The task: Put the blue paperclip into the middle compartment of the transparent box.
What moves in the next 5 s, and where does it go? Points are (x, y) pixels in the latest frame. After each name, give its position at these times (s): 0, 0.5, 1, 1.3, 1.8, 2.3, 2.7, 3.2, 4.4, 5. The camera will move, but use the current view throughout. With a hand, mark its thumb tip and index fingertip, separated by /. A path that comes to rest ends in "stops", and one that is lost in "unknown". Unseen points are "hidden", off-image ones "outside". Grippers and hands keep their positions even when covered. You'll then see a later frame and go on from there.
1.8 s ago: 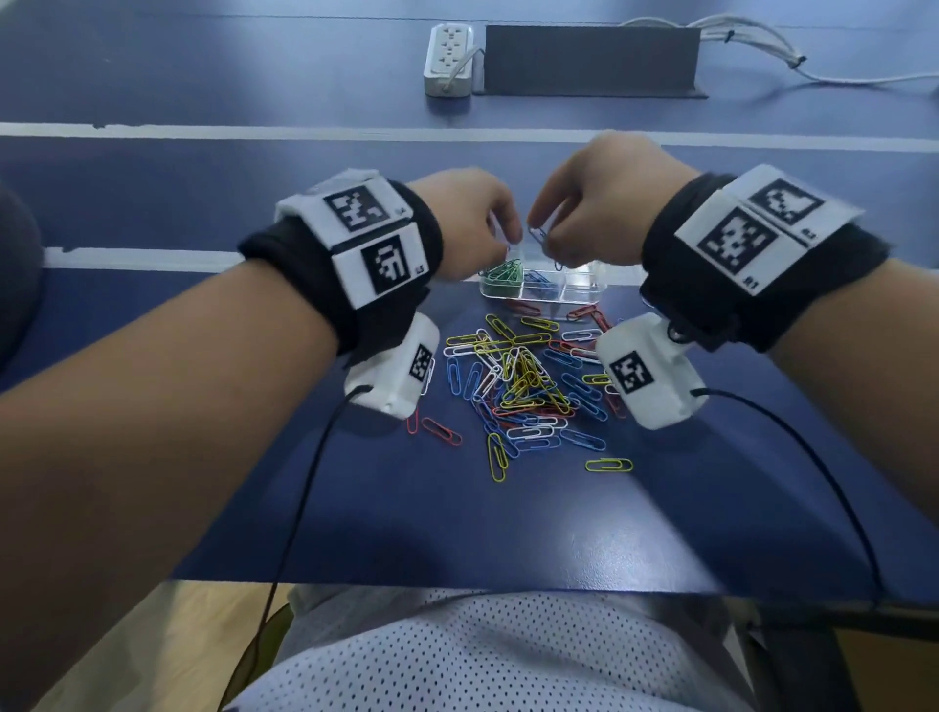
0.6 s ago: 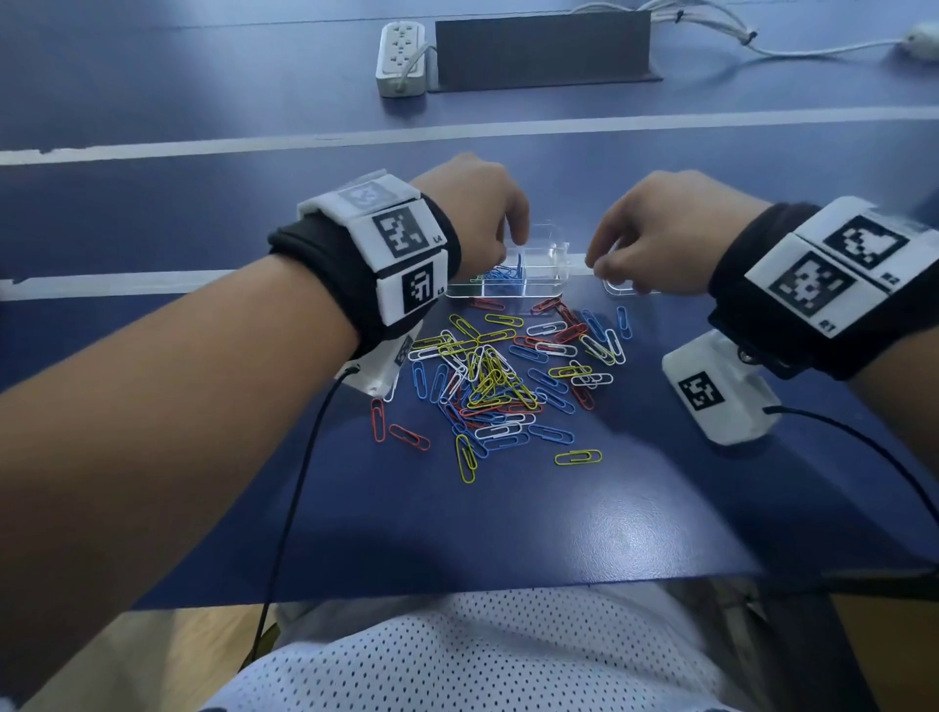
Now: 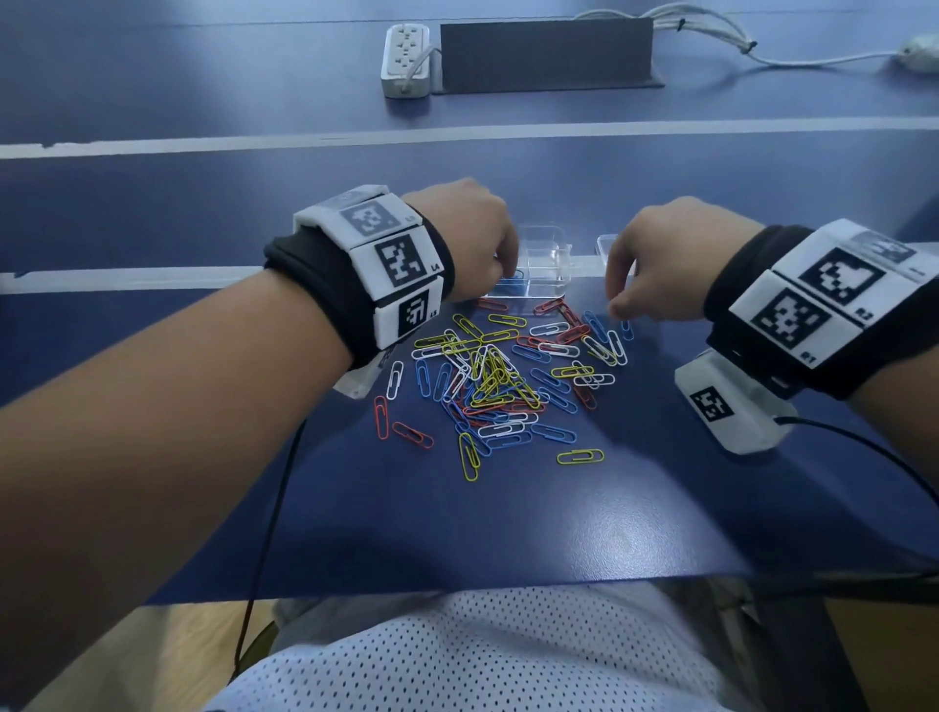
blue paperclip: (424, 379) (424, 379) (424, 379) (424, 379) (424, 379) (410, 382) (405, 372) (397, 360) hidden hidden
left hand: (492, 257)/(519, 276) (492, 271)/(495, 277) (499, 348)/(511, 330) (480, 357)/(453, 342) (452, 363)/(412, 344) (455, 373)/(401, 352) (413, 371)/(407, 355) (385, 342)/(377, 341) (471, 263)/(473, 270) (533, 264)/(534, 257)
right hand: (605, 311)/(609, 305) (605, 298)/(589, 305) (591, 307)/(571, 311) (570, 292)/(546, 309) (527, 345)/(508, 350) (536, 319)/(510, 338) (526, 325)/(500, 338) (534, 306)/(494, 318) (513, 236)/(486, 228) (544, 243)/(513, 226)

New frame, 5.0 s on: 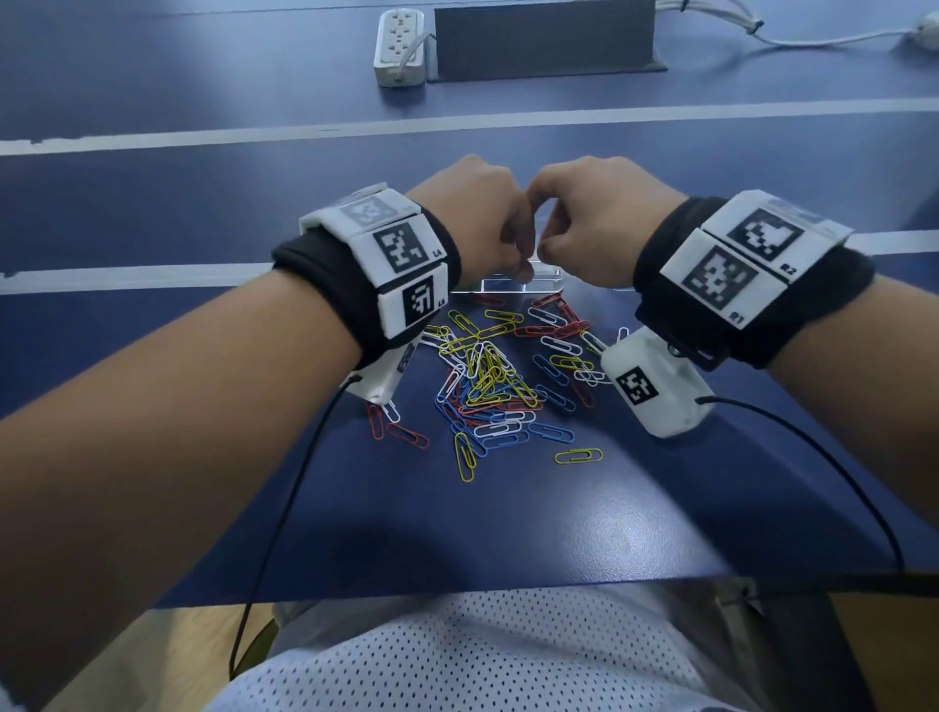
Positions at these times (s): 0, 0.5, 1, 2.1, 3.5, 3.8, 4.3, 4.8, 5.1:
left hand: (534, 257)/(535, 250) (510, 236)/(528, 239) (509, 245)/(521, 232) (439, 334)/(440, 327) (450, 368)/(451, 358) (442, 373)/(437, 377) (445, 353)/(435, 348) (539, 219)/(555, 223) (537, 230)/(551, 226)
right hand: (545, 236)/(513, 218) (561, 250)/(527, 232) (557, 277)/(527, 277) (535, 364)/(508, 353) (464, 357)/(447, 359) (465, 367)/(480, 368) (515, 256)/(554, 287) (560, 226)/(541, 247) (574, 224)/(526, 219)

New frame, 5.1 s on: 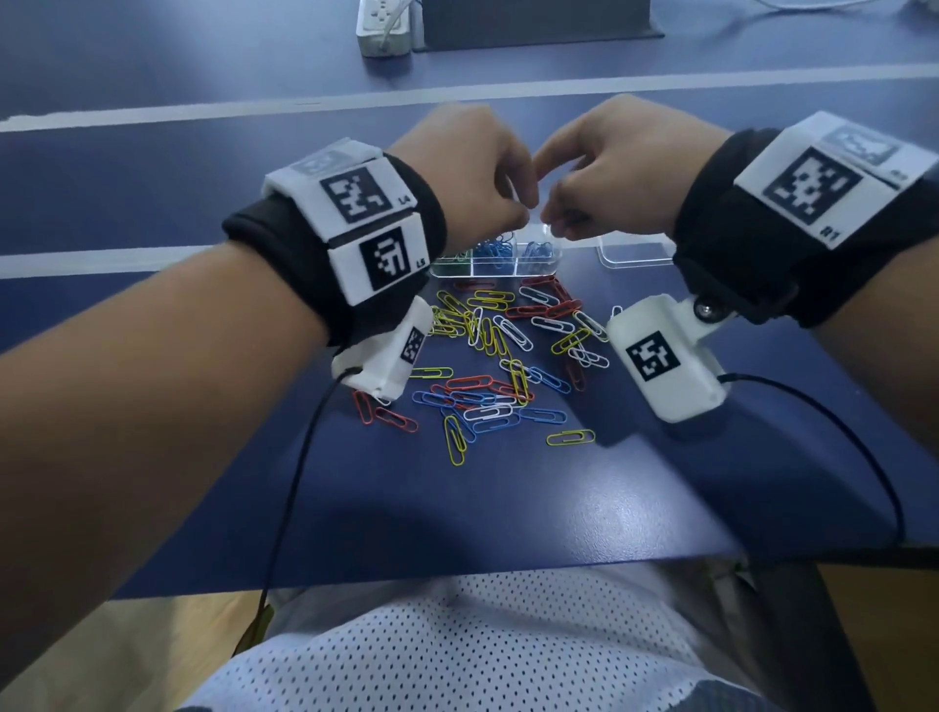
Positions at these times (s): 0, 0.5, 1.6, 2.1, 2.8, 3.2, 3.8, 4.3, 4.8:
left hand: (528, 203)/(543, 199) (498, 357)/(482, 353) (456, 351)/(478, 363) (478, 384)/(466, 380) (452, 346)/(442, 360) (445, 387)/(418, 370) (462, 394)/(446, 393) (488, 418)/(473, 409) (500, 297)/(501, 304)
right hand: (567, 196)/(517, 192) (536, 336)/(526, 331) (529, 395)/(503, 386) (495, 425)/(479, 416) (504, 379)/(520, 375) (510, 387)/(532, 387) (524, 384)/(525, 379) (533, 360)/(505, 347) (540, 191)/(515, 196)

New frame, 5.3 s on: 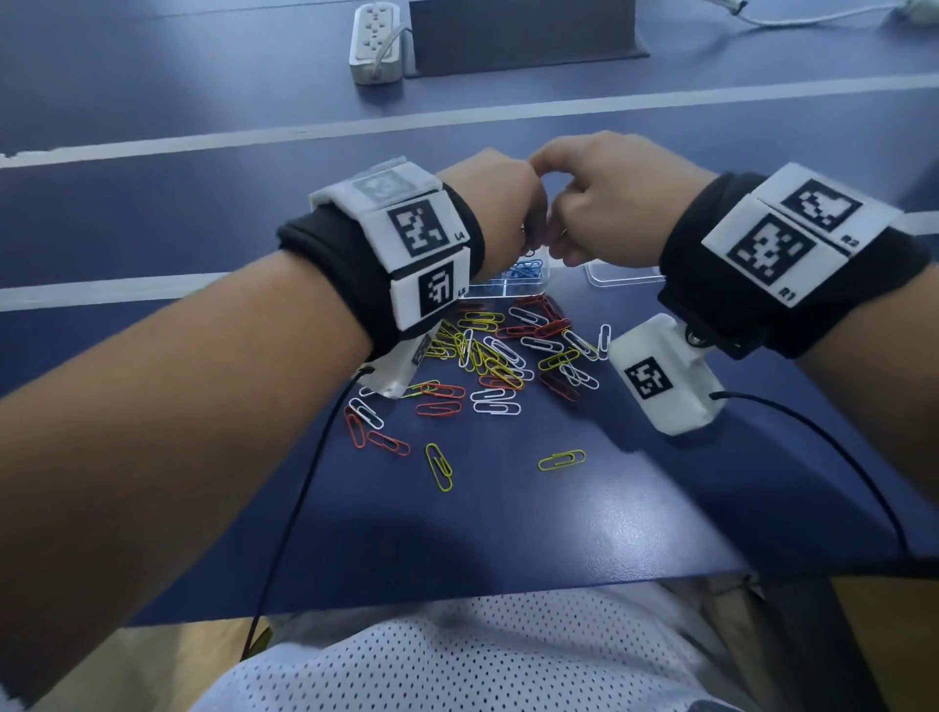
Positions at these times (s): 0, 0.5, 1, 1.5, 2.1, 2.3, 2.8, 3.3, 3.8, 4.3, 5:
left hand: (522, 221)/(544, 238) (528, 236)/(566, 236) (539, 228)/(570, 231) (486, 300)/(480, 300) (472, 300)/(483, 303) (469, 307)/(465, 313) (491, 292)/(514, 285) (490, 290)/(525, 291) (518, 329)/(522, 325) (518, 316)/(534, 310) (516, 371)/(491, 352)
right hand: (571, 198)/(518, 188) (590, 195)/(544, 175) (598, 221)/(555, 221) (542, 318)/(518, 323) (554, 300)/(553, 306) (553, 300)/(550, 309) (552, 326)/(530, 307) (552, 303)/(509, 306) (548, 319)/(540, 316) (588, 308)/(564, 311) (545, 309)/(576, 318)

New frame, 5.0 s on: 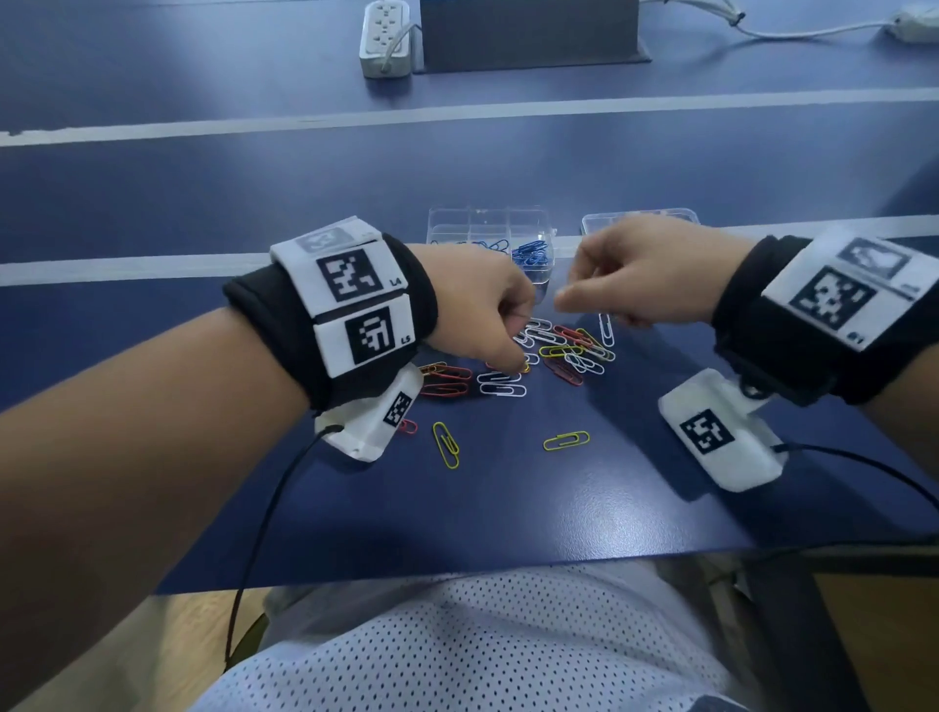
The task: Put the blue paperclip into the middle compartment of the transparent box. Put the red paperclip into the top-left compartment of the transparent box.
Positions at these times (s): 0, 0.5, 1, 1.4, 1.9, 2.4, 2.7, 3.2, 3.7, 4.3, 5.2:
left hand: (521, 355)/(497, 336) (509, 334)/(506, 344) (507, 331)/(493, 337) (514, 301)/(464, 319) (451, 315)/(454, 333) (441, 301)/(445, 315) (429, 211)/(459, 220) (458, 215)/(469, 154) (432, 196)/(444, 129) (434, 270)/(420, 271) (395, 348)/(387, 346)
right hand: (550, 297)/(580, 305) (563, 306)/(586, 316) (557, 325)/(561, 323) (568, 331)/(582, 333) (574, 355)/(550, 370) (570, 362)/(545, 365) (535, 237)/(503, 252) (471, 200)/(467, 199) (441, 200)/(440, 192) (477, 236)/(459, 236) (436, 350)/(431, 353)

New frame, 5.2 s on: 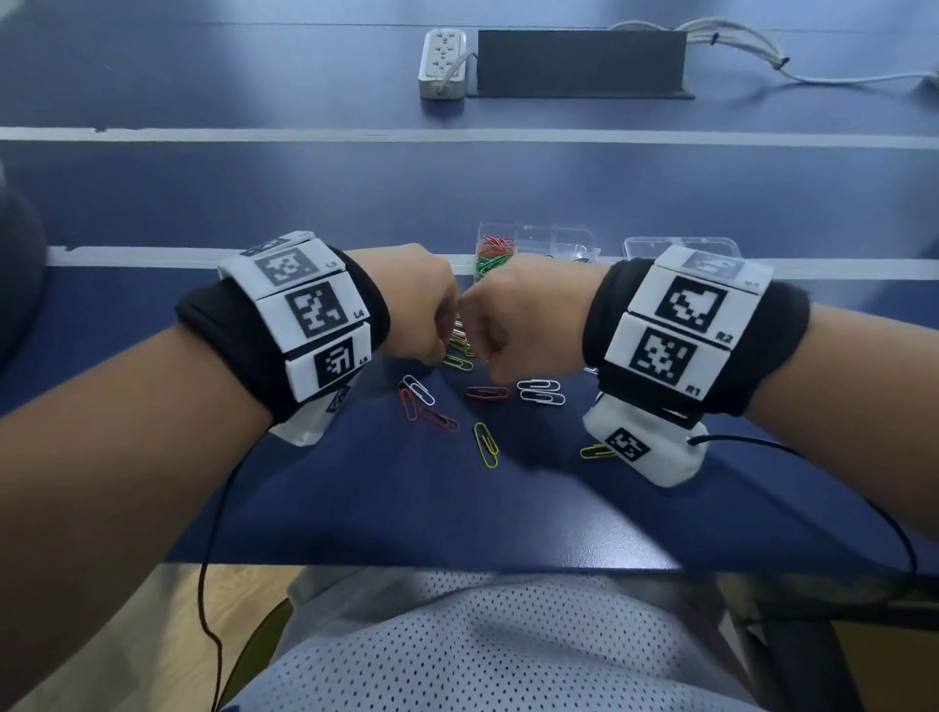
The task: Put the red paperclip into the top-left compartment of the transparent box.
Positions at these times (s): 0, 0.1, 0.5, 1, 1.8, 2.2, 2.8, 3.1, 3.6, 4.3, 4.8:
red paperclip: (408, 402) (408, 402) (408, 402) (408, 402) (404, 379) (414, 379) (420, 375) (425, 376) (493, 235) hidden hidden
left hand: (442, 351)/(436, 348) (437, 336)/(428, 340) (427, 357)/(438, 336) (407, 311)/(423, 323) (390, 373)/(400, 374) (423, 389)/(412, 376) (432, 380)/(408, 380) (423, 374)/(412, 381) (478, 228)/(490, 234) (514, 237)/(527, 215) (494, 277)/(490, 274)
right hand: (485, 355)/(478, 358) (481, 353)/(464, 369) (470, 390)/(464, 393) (438, 367)/(435, 385) (441, 397)/(433, 386) (470, 356)/(465, 355) (498, 208)/(486, 209) (496, 196)/(462, 203) (557, 202)/(534, 207) (614, 250)/(585, 254) (589, 300)/(570, 311)

